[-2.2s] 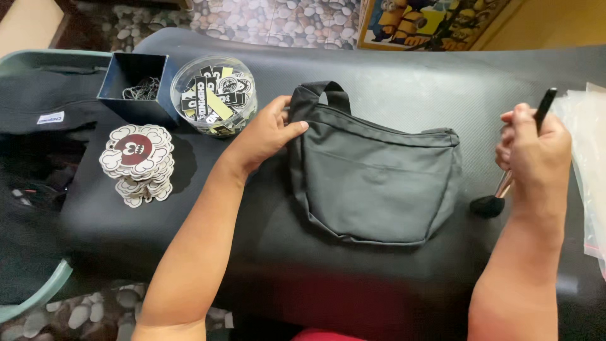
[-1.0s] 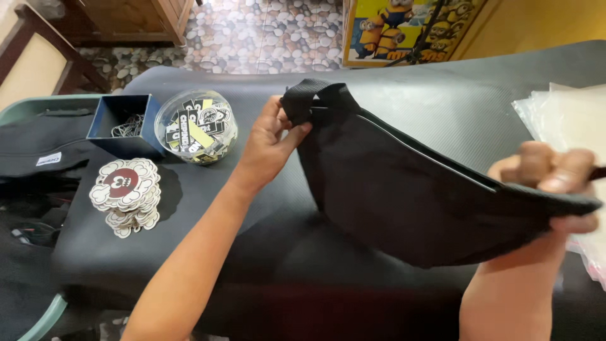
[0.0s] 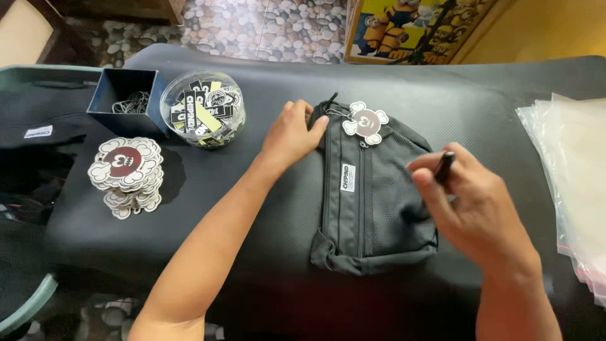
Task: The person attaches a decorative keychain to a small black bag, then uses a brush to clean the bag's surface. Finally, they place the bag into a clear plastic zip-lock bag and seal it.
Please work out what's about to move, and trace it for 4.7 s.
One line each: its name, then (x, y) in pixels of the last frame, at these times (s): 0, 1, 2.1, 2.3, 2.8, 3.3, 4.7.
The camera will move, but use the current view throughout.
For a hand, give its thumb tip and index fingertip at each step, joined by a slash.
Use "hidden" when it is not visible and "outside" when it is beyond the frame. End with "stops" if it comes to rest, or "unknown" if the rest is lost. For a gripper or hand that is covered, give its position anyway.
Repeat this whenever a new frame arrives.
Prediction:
small black bag with skull tag: (374, 194) (380, 181) (390, 203) stops
black makeup brush: (434, 188) (282, 173) (200, 197) stops
clear plastic zip-lock bag: (583, 185) (583, 185) (583, 185) (583, 185) (583, 185) outside (549, 120)
left hand: (326, 118)/(311, 116) (333, 121)/(316, 122) (316, 121)/(312, 121) (323, 127)/(319, 121) (297, 127)/(291, 125) (287, 120)/(284, 117) (323, 118)/(310, 113)
right hand: (421, 173)/(412, 173) (288, 218)/(254, 192) (533, 194)/(541, 192) outside outside outside (469, 143)/(457, 130)

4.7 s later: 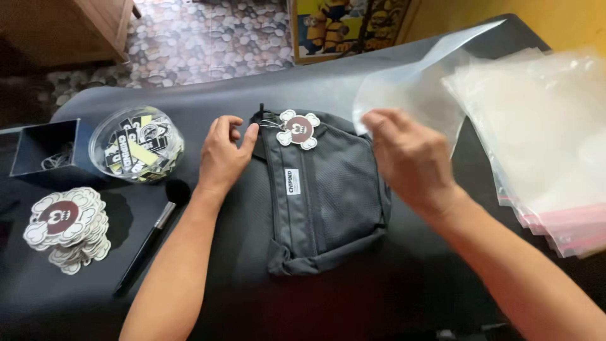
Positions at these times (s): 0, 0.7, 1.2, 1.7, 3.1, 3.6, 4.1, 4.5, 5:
small black bag with skull tag: (324, 191) (324, 191) (336, 185) (411, 195) (399, 183) (399, 183) (399, 183) (399, 183) (406, 185)
clear plastic zip-lock bag: (421, 95) (297, 151) (290, 153) (287, 152) (269, 138) (270, 139) (268, 130) stops
left hand: (254, 128)/(241, 126) (255, 135)/(260, 141) (251, 136)/(251, 143) (255, 150)/(228, 138) (303, 190)/(304, 189) (298, 170)/(298, 168) (287, 167)/(283, 167) (284, 152)/(274, 162) (286, 154)/(275, 160)
right hand: (375, 127)/(362, 117) (376, 149)/(383, 137) (396, 158)/(395, 159) (469, 173)/(481, 162) (325, 197)/(325, 185) (322, 200)/(319, 197) (321, 186)/(315, 180) (409, 130)/(419, 111) (411, 135)/(425, 128)

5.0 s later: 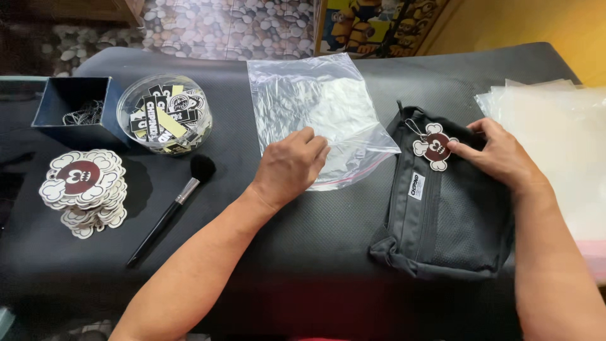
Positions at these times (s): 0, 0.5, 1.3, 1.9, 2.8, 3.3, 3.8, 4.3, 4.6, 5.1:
small black bag with skull tag: (449, 197) (461, 210) (387, 250) (382, 250) (351, 230) (343, 190) (338, 182) (330, 168) (332, 168) (338, 171)
left hand: (326, 148)/(314, 153) (325, 146)/(316, 149) (341, 159)/(341, 154) (330, 173)/(327, 182) (344, 173)/(337, 177) (341, 175)/(336, 178) (344, 179)/(361, 170) (347, 182)/(359, 179) (345, 187)/(359, 182) (352, 255)/(351, 207)
right hand: (451, 145)/(465, 140) (512, 159)/(518, 130) (383, 188)/(394, 166) (426, 213)/(453, 195) (404, 220)/(410, 196) (396, 193)/(397, 182) (397, 199)/(404, 184) (389, 199)/(401, 170) (393, 195)/(404, 179) (395, 184)/(390, 172)

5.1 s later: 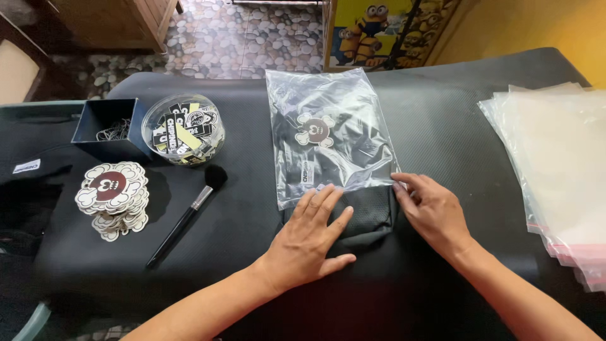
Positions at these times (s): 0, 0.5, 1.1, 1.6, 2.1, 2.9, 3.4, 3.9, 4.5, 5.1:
small black bag with skull tag: (336, 175) (337, 166) (338, 160) (341, 162) (338, 146) (337, 162) (335, 160) (335, 159) (335, 150) (335, 158)
clear plastic zip-lock bag: (329, 135) (335, 136) (337, 141) (339, 141) (340, 137) (337, 168) (336, 167) (336, 167) (336, 157) (337, 162)
left hand: (354, 257)/(352, 211) (361, 242)/(353, 193) (370, 246)/(357, 199) (284, 203)/(280, 211) (287, 205)/(288, 202) (310, 241)/(300, 217) (304, 246)/(316, 215) (315, 234)/(311, 225) (289, 219)/(303, 223) (276, 231)/(288, 234)
right hand: (397, 189)/(392, 178) (405, 199)/(397, 183) (395, 231)/(398, 193) (353, 235)/(355, 214) (358, 209)/(369, 196) (369, 226)/(377, 213) (378, 215)/(368, 211) (363, 220)/(364, 212) (372, 214)/(361, 210) (411, 233)/(396, 225)

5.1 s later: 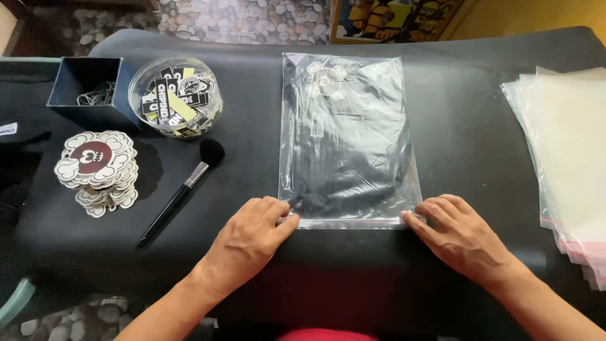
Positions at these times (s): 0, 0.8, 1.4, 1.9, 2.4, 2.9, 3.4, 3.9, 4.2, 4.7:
left hand: (276, 215)/(290, 219) (285, 227)/(275, 238) (282, 219)/(275, 230) (279, 218)/(276, 231) (279, 221)/(272, 234) (276, 221)/(270, 236) (285, 220)/(271, 232) (290, 219)/(282, 237) (287, 218)/(280, 234) (286, 219)/(281, 232)
right hand: (420, 222)/(404, 214) (426, 211)/(430, 230) (423, 219)/(433, 236) (427, 219)/(434, 232) (423, 221)/(432, 235) (422, 220)/(434, 237) (421, 218)/(431, 226) (420, 214)/(432, 231) (418, 216)/(435, 239) (419, 220)/(430, 234)

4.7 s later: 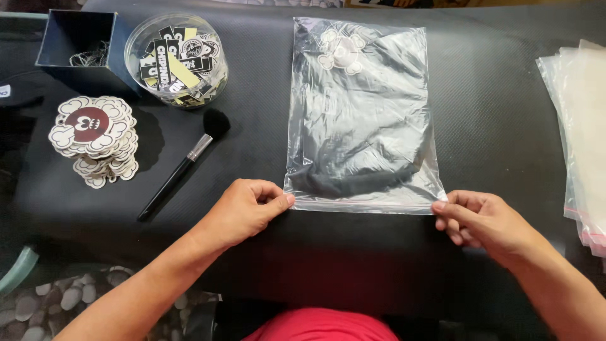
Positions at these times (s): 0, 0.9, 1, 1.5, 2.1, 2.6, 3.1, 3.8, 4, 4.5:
left hand: (294, 197)/(289, 210) (294, 210)/(273, 208) (312, 215)/(296, 196) (389, 205)/(386, 212) (383, 204)/(380, 212) (389, 204)/(381, 212) (389, 204)/(381, 212) (372, 209)/(365, 211) (354, 214)/(343, 213) (329, 210)/(324, 213)
right hand: (434, 203)/(445, 218) (436, 205)/(446, 221) (436, 203)/(447, 218) (437, 203)/(448, 216) (435, 204)/(447, 218) (426, 221)/(447, 195) (425, 209)/(425, 206) (437, 217)/(425, 208) (419, 225)/(424, 205) (318, 133)/(322, 131)

